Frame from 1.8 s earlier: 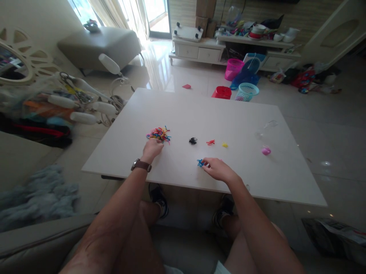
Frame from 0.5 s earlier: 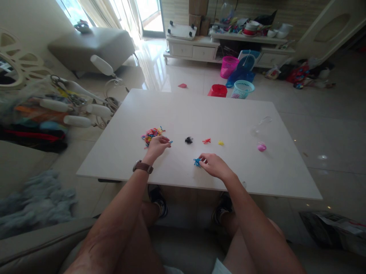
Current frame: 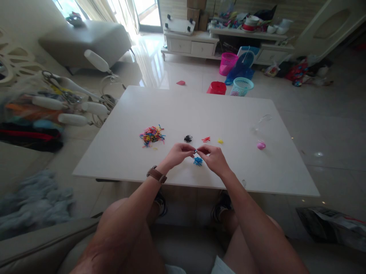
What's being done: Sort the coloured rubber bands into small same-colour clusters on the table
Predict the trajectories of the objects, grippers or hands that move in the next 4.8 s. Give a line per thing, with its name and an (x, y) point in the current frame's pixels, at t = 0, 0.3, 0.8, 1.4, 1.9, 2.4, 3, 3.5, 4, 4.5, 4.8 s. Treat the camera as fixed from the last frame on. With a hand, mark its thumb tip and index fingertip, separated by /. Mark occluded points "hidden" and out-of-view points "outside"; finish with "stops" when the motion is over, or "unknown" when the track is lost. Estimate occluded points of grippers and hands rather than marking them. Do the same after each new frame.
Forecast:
black rubber band: (197, 151) (196, 151) (201, 149) (201, 152) (192, 146) (186, 143) hidden hidden hidden hidden hidden
pink rubber band: hidden hidden hidden hidden hidden hidden hidden hidden (175, 143) (192, 148) (192, 150)
left hand: (196, 153)/(197, 152) (195, 153)/(195, 152) (194, 159)/(195, 159) (197, 157)/(197, 155) (183, 147)/(184, 148) (172, 150)/(170, 147) (164, 154)/(158, 149) (162, 151)/(156, 147) (174, 146)/(176, 144) (194, 150)/(191, 148) (195, 152)/(191, 150)
right hand: (198, 152)/(196, 153) (197, 153)/(195, 154) (204, 150)/(202, 150) (204, 152)/(202, 153) (196, 146)/(192, 146) (187, 144)/(186, 137) (190, 145)/(188, 143) (198, 148)/(197, 147) (204, 149)/(202, 149) (196, 150)/(194, 148) (196, 151)/(193, 152)

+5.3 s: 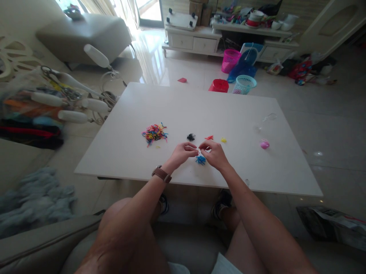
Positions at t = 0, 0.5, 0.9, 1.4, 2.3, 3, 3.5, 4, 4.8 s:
yellow rubber band: (199, 149) (227, 142) (227, 143) (227, 150) (225, 143) hidden hidden hidden hidden
pink rubber band: (197, 149) (196, 150) (195, 150) (197, 151) (198, 152) (202, 152) (211, 152) (218, 157) hidden
yellow rubber band: (158, 147) (158, 147) (158, 147) (158, 147) (158, 147) (158, 147) (158, 147) (158, 147) (169, 147)
left hand: (200, 153)/(196, 149) (199, 149)/(196, 149) (199, 148)/(195, 148) (199, 148)/(196, 149) (202, 149)/(198, 150) (205, 151)/(201, 152) (212, 153)/(211, 153) (216, 157)/(217, 159) (171, 146)/(171, 145)
right hand: (202, 150)/(199, 150) (227, 141)/(227, 142) (228, 142)/(228, 141) (231, 146)/(229, 145) (225, 152)/(224, 143) (205, 152)/(205, 151) (214, 150)/(214, 148) (225, 144)/(223, 144) (226, 144)/(224, 143)

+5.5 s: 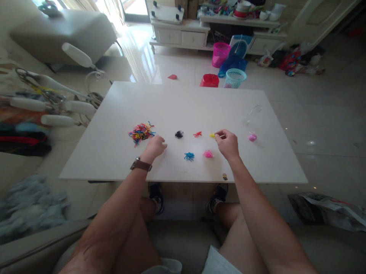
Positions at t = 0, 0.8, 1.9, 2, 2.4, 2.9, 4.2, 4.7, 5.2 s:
yellow rubber band: (166, 145) (218, 139) hidden hidden hidden hidden hidden hidden hidden
pink rubber band: hidden hidden (150, 142) (150, 142) (146, 141) hidden (209, 151) hidden hidden
left hand: (165, 145)/(165, 144) (218, 141)/(216, 136) (190, 138)/(193, 134) (190, 136)/(192, 132) (189, 134)/(191, 130) (180, 130)/(183, 127) (176, 132)/(179, 131) stops
right hand: (216, 135)/(214, 137) (230, 134)/(228, 136) (159, 153)/(154, 146) (159, 153)/(153, 145) (163, 143)/(158, 136) (179, 145)/(175, 146) (211, 152)/(210, 151) (208, 155)/(205, 156) (207, 154)/(208, 156)

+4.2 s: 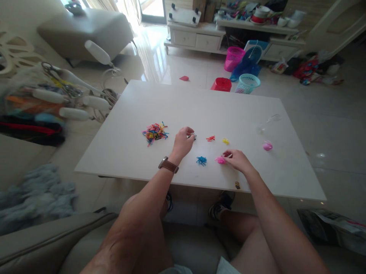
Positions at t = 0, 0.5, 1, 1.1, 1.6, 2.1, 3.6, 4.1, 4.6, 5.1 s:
blue rubber band: hidden hidden hidden hidden hidden hidden (161, 136) (202, 147) (206, 151) (203, 159)
red-orange rubber band: hidden hidden hidden hidden hidden hidden (160, 136) (201, 147) (205, 150) (204, 148)
left hand: (192, 136)/(194, 134) (193, 136)/(195, 135) (193, 137)/(196, 135) (193, 137)/(196, 135) (194, 137)/(196, 136) (187, 139)/(187, 136) (163, 137)/(160, 135) (204, 147)/(199, 144) (207, 149)/(203, 147) (205, 148)/(201, 147)
right hand: (223, 158)/(222, 157) (220, 161)/(217, 162) (219, 160)/(220, 162) (219, 159)/(220, 161) (220, 161)/(218, 162) (221, 160)/(219, 159) (220, 156)/(219, 158) (203, 156)/(204, 151) (209, 154)/(207, 155) (204, 160)/(204, 160)

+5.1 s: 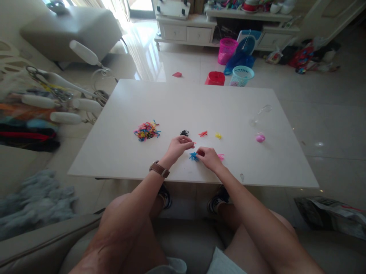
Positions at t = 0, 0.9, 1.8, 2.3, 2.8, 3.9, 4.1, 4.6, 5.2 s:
red-orange rubber band: (195, 143) (204, 135) hidden hidden hidden hidden hidden hidden hidden
blue rubber band: hidden hidden hidden (160, 133) (160, 133) (162, 135) (168, 135) (196, 139) (203, 144)
pink rubber band: hidden hidden hidden hidden hidden hidden (167, 136) (198, 138) (204, 143)
left hand: (196, 143)/(192, 142) (203, 133)/(201, 132) (166, 137)/(164, 135) (164, 144)/(162, 143) (165, 142)/(161, 143) (164, 144)/(164, 143) (167, 140)/(168, 138) (195, 143)/(195, 142) (202, 147)/(203, 145)
right hand: (198, 156)/(197, 156) (214, 150)/(212, 149) (209, 151)/(208, 151) (205, 151)/(203, 152) (205, 151)/(204, 153) (205, 151)/(204, 154) (205, 151)/(204, 153) (203, 146)/(202, 147) (204, 144)/(204, 145)

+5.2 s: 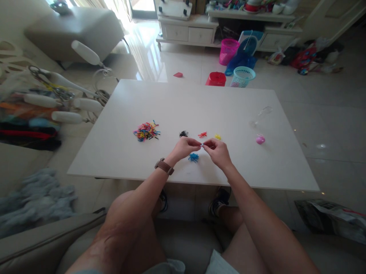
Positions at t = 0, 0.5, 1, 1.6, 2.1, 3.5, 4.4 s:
blue rubber band: (202, 145) (196, 145) (193, 154) (193, 155) hidden hidden hidden
pink rubber band: (203, 145) (211, 144) (219, 156) (219, 158) hidden hidden hidden
left hand: (201, 149)/(201, 146) (195, 147)/(196, 147) (190, 154)/(193, 155) (190, 158)/(193, 158) (179, 144)/(179, 141) (168, 144)/(160, 137) (168, 145)/(159, 138)
right hand: (203, 146)/(203, 146) (212, 144)/(211, 144) (221, 156)/(218, 156) (222, 159)/(219, 159) (222, 155)/(219, 153) (216, 155)/(216, 154) (216, 155)/(215, 154)

